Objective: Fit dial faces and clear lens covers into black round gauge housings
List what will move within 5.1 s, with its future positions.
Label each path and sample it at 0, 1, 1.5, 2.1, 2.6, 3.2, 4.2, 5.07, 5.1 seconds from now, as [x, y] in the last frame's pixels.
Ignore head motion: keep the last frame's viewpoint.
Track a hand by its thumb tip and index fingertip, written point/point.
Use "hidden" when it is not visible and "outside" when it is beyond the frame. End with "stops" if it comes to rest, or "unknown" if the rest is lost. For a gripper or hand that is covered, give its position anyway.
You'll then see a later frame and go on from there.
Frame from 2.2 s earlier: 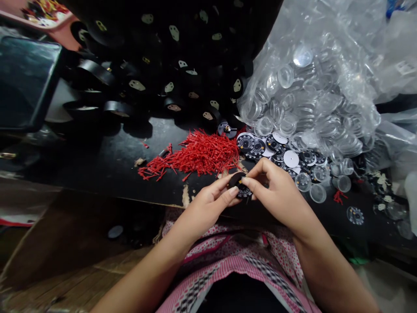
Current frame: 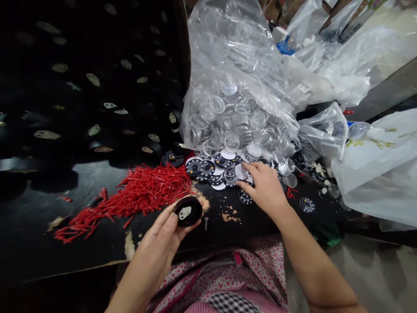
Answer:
black round gauge housing: [188, 211] [186, 210] [189, 214] [187, 224] [153, 225] [146, 212] [173, 215] [180, 213] [184, 213]
black printed dial face: [246, 176] [199, 207] [191, 217] [189, 227] [155, 225] [147, 212] hidden [181, 214] [184, 214]
clear round lens cover: hidden hidden hidden hidden hidden hidden [218, 201] [228, 198] [229, 198]
red gauge needle: hidden hidden hidden hidden hidden [177, 211] [176, 221] [180, 214] [184, 214]
left hand: [179, 208]/[187, 199] [178, 212]/[188, 198] [184, 217]/[191, 200] [192, 229]/[194, 211] [152, 225]/[158, 213] [149, 210]/[154, 194] [177, 222]/[178, 206] [170, 217]/[176, 200] [172, 217]/[179, 200]
right hand: [240, 180]/[242, 166] [202, 201]/[201, 198] [195, 208]/[198, 208] [198, 220]/[192, 214] [196, 191]/[197, 193] [179, 211]/[185, 218] [185, 219]/[193, 231] [227, 203]/[230, 189] [229, 204]/[231, 189]

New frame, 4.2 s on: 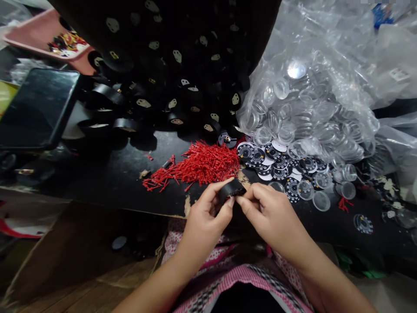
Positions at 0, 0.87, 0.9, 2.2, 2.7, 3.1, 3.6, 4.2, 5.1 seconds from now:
black round gauge housing: [231, 191] [235, 191] [238, 192] [236, 202] hidden hidden hidden hidden hidden
black round gauge housing: hidden hidden hidden hidden hidden [110, 128] [209, 191] [223, 185] [233, 187]
black printed dial face: hidden hidden hidden hidden hidden hidden [265, 158] [247, 178] [237, 190]
clear round lens cover: [276, 190] [279, 189] [279, 189] [239, 201] hidden hidden hidden hidden hidden
left hand: [234, 198]/[235, 184] [227, 192]/[230, 178] [229, 193]/[233, 179] [243, 201]/[245, 183] [119, 215]/[115, 190] [128, 132]/[129, 124] [202, 188]/[206, 179] [204, 180]/[221, 174] [230, 193]/[231, 175]
right hand: [241, 197]/[248, 211] [274, 194]/[277, 180] [274, 195]/[278, 181] [245, 173]/[244, 193] [222, 198]/[222, 209] [248, 188]/[245, 193] [264, 157]/[265, 155] [243, 185]/[240, 178] [241, 182]/[244, 185]

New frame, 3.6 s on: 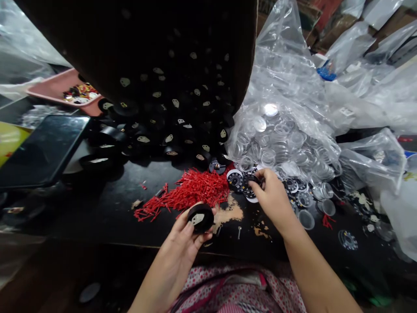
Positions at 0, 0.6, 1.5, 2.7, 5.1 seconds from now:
black round gauge housing: [200, 218] [212, 212] [222, 213] [225, 222] [220, 213]
black printed dial face: [251, 183] [234, 203] [226, 215] [227, 225] hidden
left hand: [193, 216]/[198, 206] [195, 208]/[210, 202] [219, 219]/[220, 201] [228, 227]/[229, 211] [219, 214]/[212, 194]
right hand: [250, 182]/[252, 179] [231, 210]/[228, 203] [229, 208]/[231, 210] [234, 221]/[231, 211] [245, 209]/[244, 213]

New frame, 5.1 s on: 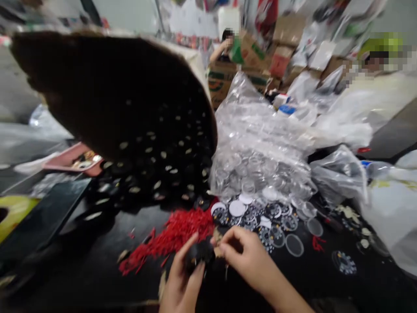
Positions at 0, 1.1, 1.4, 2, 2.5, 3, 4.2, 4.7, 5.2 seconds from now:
black round gauge housing: [200, 255] [211, 252] [213, 247] [214, 252] [216, 246] [221, 262] [170, 224] [197, 247] [208, 250]
black printed dial face: hidden hidden hidden hidden hidden hidden [238, 225] [221, 242] [211, 254]
clear round lens cover: hidden hidden hidden hidden [246, 224] [222, 264] hidden hidden hidden
left hand: [198, 255]/[193, 236] [213, 260]/[212, 246] [215, 255]/[214, 234] [210, 251]/[213, 238] [207, 245]/[218, 239] [228, 263]/[228, 242] [172, 222]/[162, 219] [182, 243]/[197, 238] [205, 252]/[210, 239]
right hand: [223, 246]/[222, 251] [219, 256]/[227, 267] [221, 251]/[216, 250] [238, 230]/[237, 228] [246, 223]/[242, 210] [224, 234]/[225, 252] [236, 219]/[235, 206] [223, 246]/[213, 231] [215, 246]/[211, 238]

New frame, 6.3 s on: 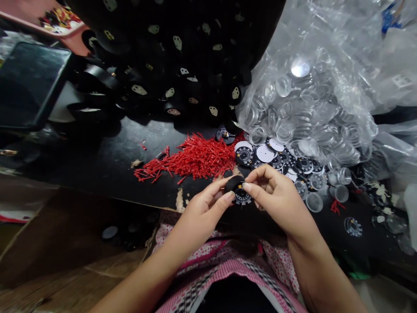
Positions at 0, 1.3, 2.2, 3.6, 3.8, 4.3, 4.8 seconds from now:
black round gauge housing: [236, 186] [236, 189] [237, 194] [202, 175] [201, 170] [228, 175] [226, 179]
black printed dial face: [242, 195] [242, 195] [239, 198] [203, 176] [202, 171] [229, 176] [229, 176]
red gauge needle: hidden hidden hidden [221, 171] [220, 168] [231, 180] [230, 185]
left hand: [235, 191]/[238, 179] [241, 193]/[238, 185] [238, 192]/[243, 185] [200, 175]/[202, 162] [199, 173]/[202, 161] [230, 179]/[229, 166] [229, 187]/[228, 175]
right hand: [244, 184]/[249, 184] [244, 186]/[249, 187] [240, 189]/[244, 184] [223, 172]/[225, 179] [222, 173]/[222, 178] [238, 181]/[236, 187] [237, 185]/[239, 196]

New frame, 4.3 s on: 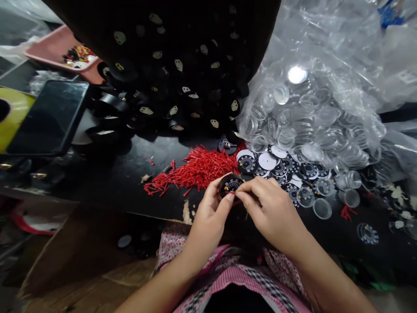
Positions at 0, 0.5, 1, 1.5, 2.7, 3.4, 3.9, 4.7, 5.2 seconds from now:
black round gauge housing: [231, 186] [230, 190] [230, 187] [238, 187] [242, 199] hidden hidden hidden hidden
pile of red gauge needles: [202, 169] [202, 169] [202, 169] [202, 169] [202, 169] [202, 169] [202, 169] [207, 168] [224, 169]
left hand: [233, 190]/[232, 177] [233, 198]/[232, 187] [232, 195]/[234, 177] [233, 191]/[234, 181] [249, 208]/[250, 183] [109, 237]/[102, 218] [128, 194]/[136, 197] [191, 177]/[167, 146] [227, 160]/[217, 142]
right hand: [241, 192]/[239, 198] [240, 196]/[243, 207] [242, 192]/[237, 193] [256, 178]/[252, 183] [251, 173]/[249, 194] [221, 209]/[219, 215] [221, 216]/[219, 223] [242, 217]/[239, 227] [293, 199]/[291, 204]

